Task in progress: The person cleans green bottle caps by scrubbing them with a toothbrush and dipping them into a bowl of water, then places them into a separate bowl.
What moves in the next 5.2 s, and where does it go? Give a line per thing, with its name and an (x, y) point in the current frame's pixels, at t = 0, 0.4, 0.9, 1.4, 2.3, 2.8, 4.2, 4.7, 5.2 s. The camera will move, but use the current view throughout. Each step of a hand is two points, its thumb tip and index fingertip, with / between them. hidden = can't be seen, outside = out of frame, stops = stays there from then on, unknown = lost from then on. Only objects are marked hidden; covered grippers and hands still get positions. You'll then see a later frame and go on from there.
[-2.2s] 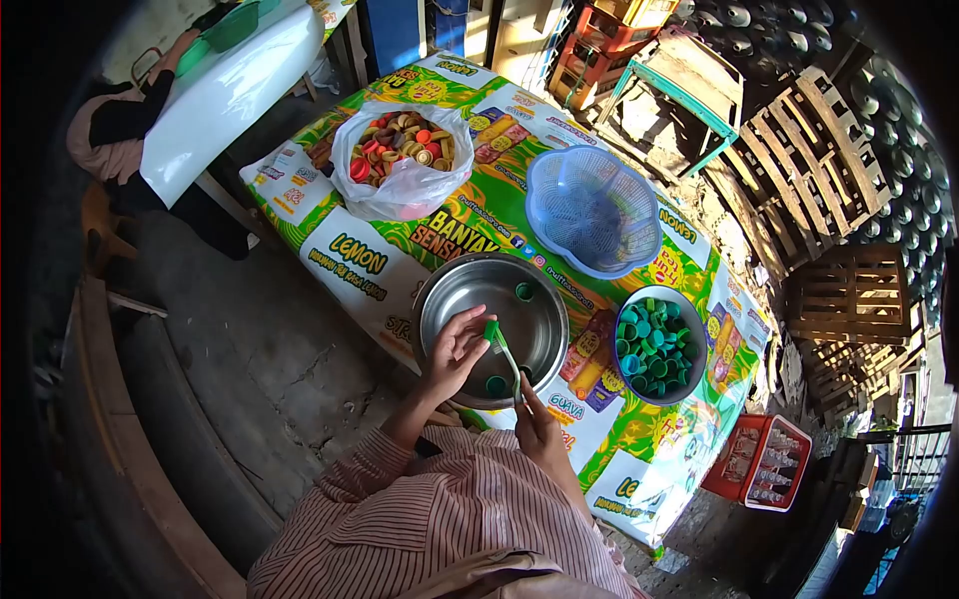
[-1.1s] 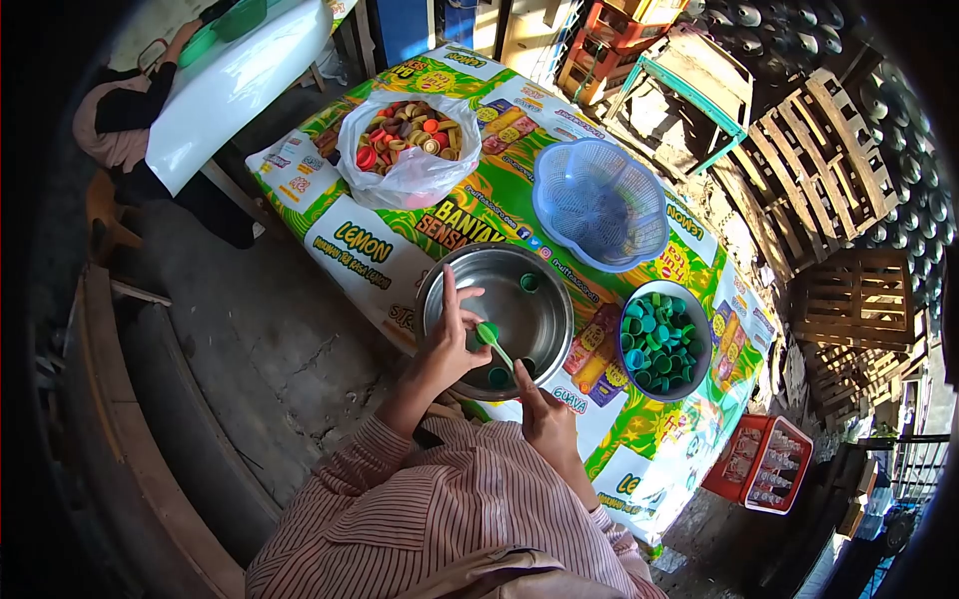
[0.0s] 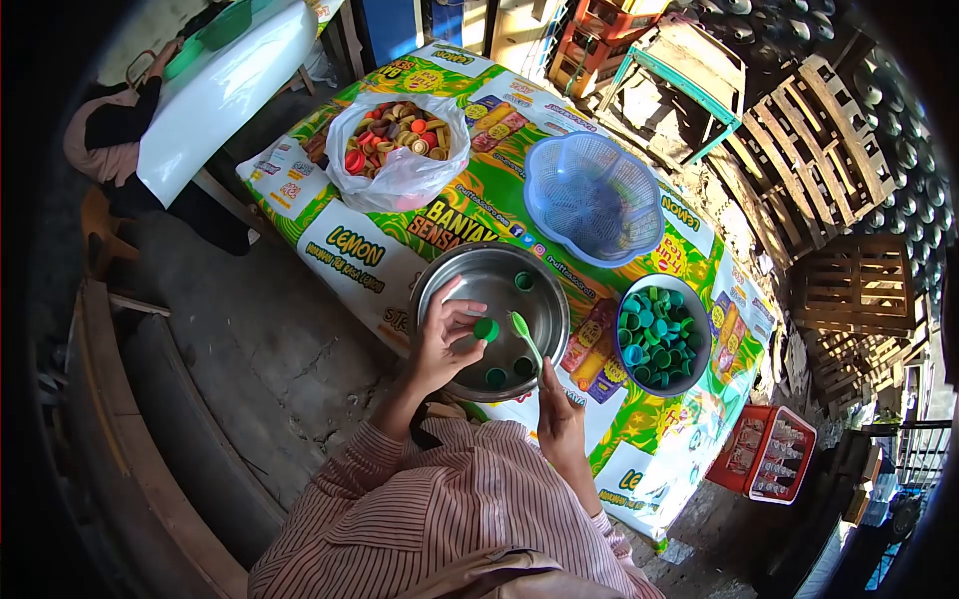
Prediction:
green and white toothbrush: (533, 350) (524, 340) (510, 349) (534, 344) (510, 339) (513, 342) (519, 353) (518, 361) (539, 358)
green bottle cap: (485, 329) (484, 331) (477, 326) (474, 309) (486, 308) (480, 317) (479, 329) (485, 336) (487, 320)
left hand: (484, 345)/(459, 278) (482, 348)/(449, 271) (477, 340)/(419, 259) (458, 309)/(476, 289) (481, 322)/(485, 295) (462, 306)/(482, 302) (484, 303)/(470, 342) (497, 314)/(468, 346) (489, 334)/(483, 312)
right hand: (541, 394)/(548, 360) (534, 384)/(538, 346) (530, 388)/(529, 351) (541, 391)/(549, 353) (510, 398)/(517, 358) (529, 389)/(530, 350) (552, 393)/(536, 358) (563, 403)/(537, 367) (548, 399)/(554, 366)

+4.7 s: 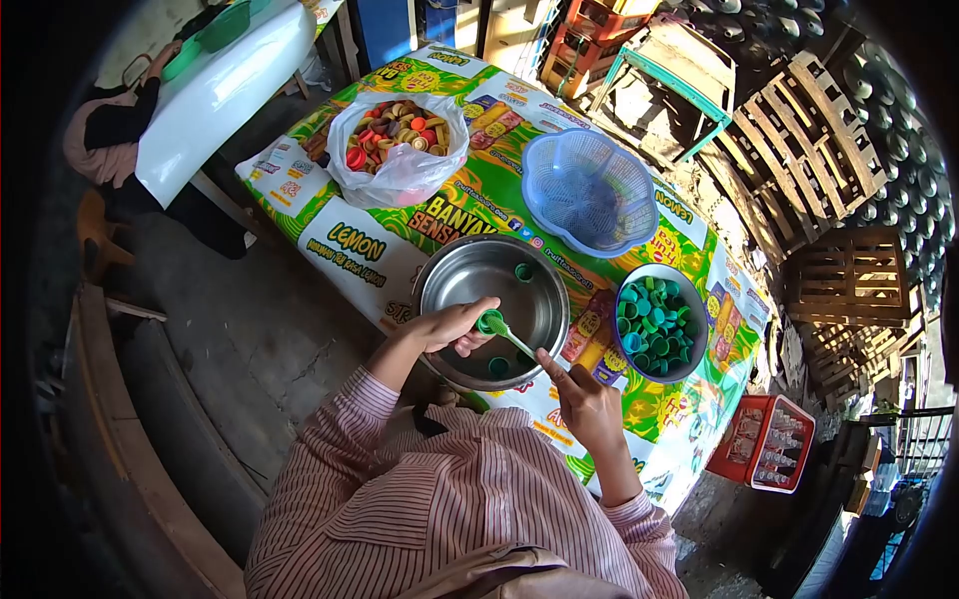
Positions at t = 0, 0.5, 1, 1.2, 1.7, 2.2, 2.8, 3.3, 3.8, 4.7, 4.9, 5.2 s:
green and white toothbrush: (521, 346) (541, 345) (589, 371) (633, 407) (623, 423) (613, 404) (588, 376) (565, 343) (520, 343) (535, 329) (521, 338) (529, 325)
green bottle cap: (489, 322) (489, 309) (527, 314) (633, 319) hidden hidden hidden hidden hidden hidden hidden hidden
green bottle cap: (523, 271) (523, 271) (523, 271) (523, 271) (523, 271) (508, 288) (490, 308) (495, 324) (494, 314) stops
left hand: (500, 301)/(472, 333) (492, 322)/(485, 301) (529, 327)/(526, 305) (633, 332)/(634, 310) (516, 257)/(519, 249) (513, 293)/(515, 282) (493, 315)/(488, 303) (499, 337)/(497, 312) (491, 327)/(493, 306) (481, 314)/(495, 296) stops
right hand: (566, 387)/(541, 350) (551, 386)/(557, 351) (578, 412)/(589, 387) (611, 443)/(622, 426) (604, 452)/(615, 436) (599, 438)/(606, 422) (580, 412)/(582, 396) (559, 384)/(563, 364) (531, 386)/(536, 345) (537, 379)/(544, 341) (532, 379)/(538, 342) (537, 370)/(545, 332)

